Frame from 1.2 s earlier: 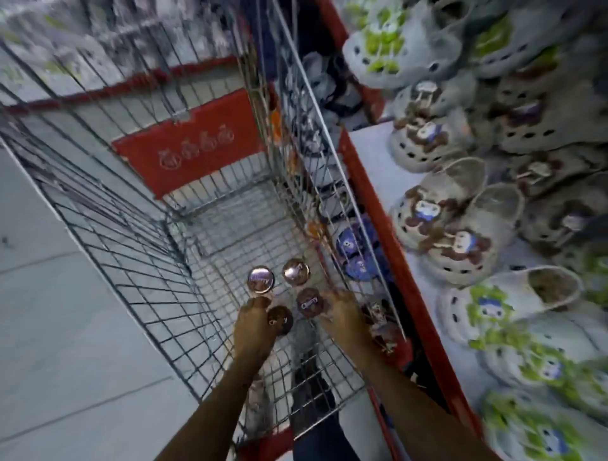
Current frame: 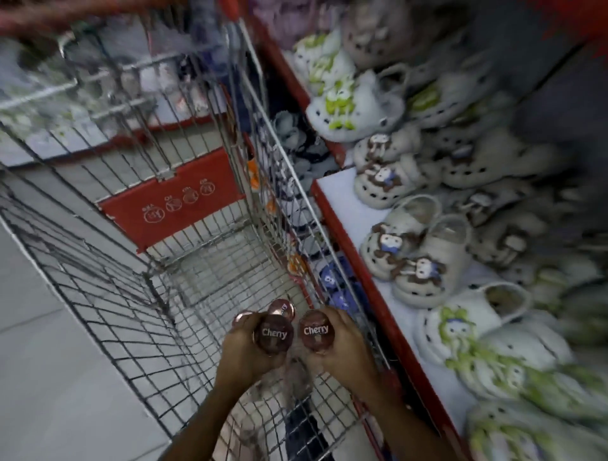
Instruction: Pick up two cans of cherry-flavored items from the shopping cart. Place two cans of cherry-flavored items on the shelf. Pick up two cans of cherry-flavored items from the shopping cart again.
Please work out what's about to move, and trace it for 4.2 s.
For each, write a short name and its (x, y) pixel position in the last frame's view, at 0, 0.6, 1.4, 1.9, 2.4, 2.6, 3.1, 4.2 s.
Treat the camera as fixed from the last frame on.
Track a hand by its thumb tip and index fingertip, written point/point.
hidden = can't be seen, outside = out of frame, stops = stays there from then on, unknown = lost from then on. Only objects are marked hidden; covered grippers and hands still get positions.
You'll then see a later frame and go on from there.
dark red Cherry polish tin: (274, 334) (481, 307) outside outside outside stops
dark red Cherry polish tin: (316, 331) outside hidden hidden hidden hidden hidden hidden
left hand: (289, 355)/(272, 320) outside/(571, 350) unknown
right hand: (305, 355)/(315, 310) outside unknown

